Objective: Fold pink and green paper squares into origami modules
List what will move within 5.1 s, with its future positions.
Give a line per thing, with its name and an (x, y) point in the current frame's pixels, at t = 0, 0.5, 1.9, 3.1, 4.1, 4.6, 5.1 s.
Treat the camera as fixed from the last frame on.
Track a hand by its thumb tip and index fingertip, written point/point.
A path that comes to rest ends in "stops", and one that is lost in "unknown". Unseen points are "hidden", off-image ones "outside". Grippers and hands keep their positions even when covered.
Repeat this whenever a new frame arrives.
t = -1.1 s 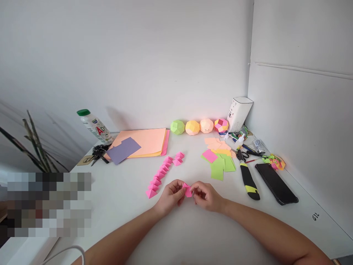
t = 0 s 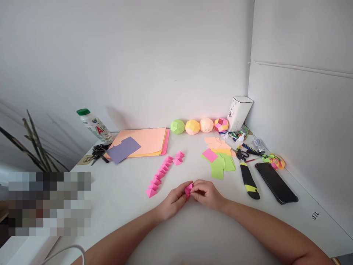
folded pink origami module: (189, 189) (189, 190) (190, 188) (189, 187) (178, 167) (177, 163) (177, 163)
left hand: (188, 195)/(193, 184) (188, 194)/(192, 182) (189, 191)/(191, 181) (188, 184)/(191, 188) (193, 207)/(201, 192) unknown
right hand: (191, 194)/(190, 197) (192, 195)/(193, 190) (195, 195)/(195, 194) (194, 185)/(192, 185) (183, 168)/(184, 170) (180, 164)/(179, 165) (166, 203)/(161, 184)

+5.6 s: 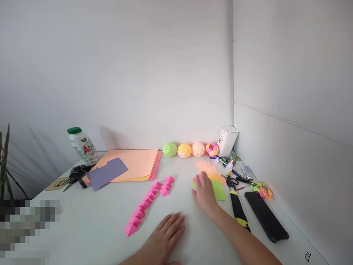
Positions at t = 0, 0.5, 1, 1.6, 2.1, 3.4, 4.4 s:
pink paper square: (196, 180) (198, 182) (199, 188) (188, 204) (173, 226) (177, 227) (177, 225)
left hand: outside/(189, 229) outside/(191, 227) outside/(190, 228) (179, 256)/(188, 227) (177, 221)/(182, 223) (181, 229)/(180, 234) (181, 229)/(177, 235)
right hand: (193, 191)/(194, 179) (200, 186)/(200, 177) (202, 181)/(202, 185) (202, 180)/(199, 183) (180, 243)/(180, 243) (181, 227)/(180, 225) (181, 226)/(179, 227)

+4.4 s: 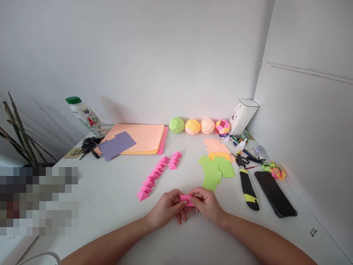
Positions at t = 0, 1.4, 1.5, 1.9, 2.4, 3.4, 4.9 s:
right hand: (189, 197)/(188, 198) (188, 198)/(187, 199) (188, 198)/(187, 199) (188, 198)/(187, 198) (189, 197)/(188, 199) (189, 206)/(186, 192) (191, 201)/(189, 190)

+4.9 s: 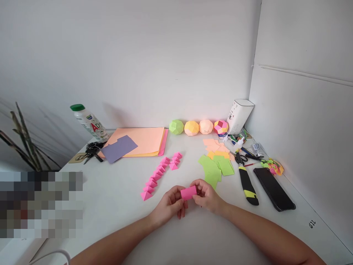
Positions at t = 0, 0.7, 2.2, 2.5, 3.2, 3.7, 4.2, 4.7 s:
left hand: (189, 200)/(188, 195) (186, 198)/(185, 181) (187, 192)/(188, 194) (183, 188)/(186, 189) (189, 196)/(188, 198) (181, 189)/(187, 206) (186, 191)/(188, 198) (186, 200)/(190, 201)
right hand: (193, 199)/(190, 188) (192, 196)/(187, 186) (191, 193)/(190, 194) (191, 193)/(192, 199) (191, 192)/(192, 192) (198, 191)/(196, 195) (192, 198)/(190, 197) (192, 194)/(195, 200)

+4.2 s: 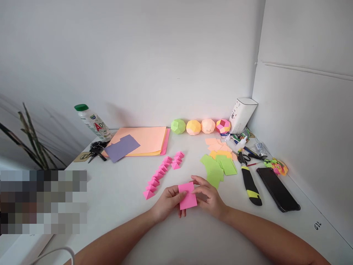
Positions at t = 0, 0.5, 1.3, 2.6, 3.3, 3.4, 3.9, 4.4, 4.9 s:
left hand: (188, 191)/(190, 198) (188, 199)/(193, 201) (193, 197)/(191, 202) (187, 190)/(187, 193) (189, 189)/(189, 194) (189, 190)/(189, 194) (192, 197)/(191, 196) stops
right hand: (195, 197)/(192, 196) (194, 194)/(197, 199) (193, 199)/(191, 184) (196, 196)/(190, 190) (191, 202)/(190, 203) (191, 200)/(191, 203) (193, 194)/(194, 198) stops

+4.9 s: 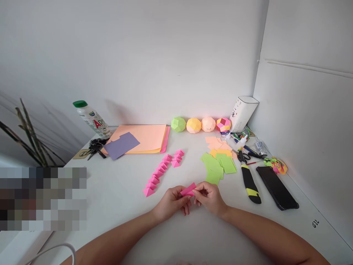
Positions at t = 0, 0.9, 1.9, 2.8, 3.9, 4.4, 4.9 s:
pink paper square: (188, 190) (187, 189) (189, 193) (194, 184) (190, 185) stops
left hand: (193, 196)/(191, 199) (192, 194)/(191, 198) (191, 199)/(187, 201) (189, 190)/(183, 195) (188, 188)/(186, 187) (188, 190)/(191, 182) (188, 190)/(191, 184)
right hand: (193, 191)/(196, 195) (191, 190)/(192, 192) (195, 200)/(194, 199) (195, 189)/(196, 191) (193, 191)/(197, 194) (192, 191)/(197, 195) (193, 193)/(192, 180)

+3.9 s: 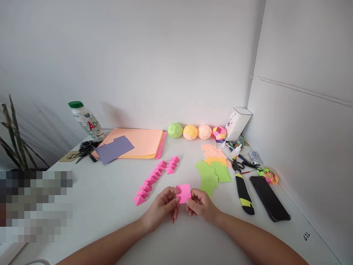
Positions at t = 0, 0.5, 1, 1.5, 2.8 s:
pink paper square: (184, 194) (183, 193) (183, 194) (182, 196) (184, 205)
left hand: (181, 196)/(180, 195) (181, 199)/(184, 190) (181, 198)/(184, 192) (181, 199)/(182, 202) (183, 208)/(190, 199)
right hand: (186, 200)/(191, 203) (185, 200)/(190, 204) (186, 202)/(186, 188) (187, 198)/(185, 200) (185, 208)/(188, 208)

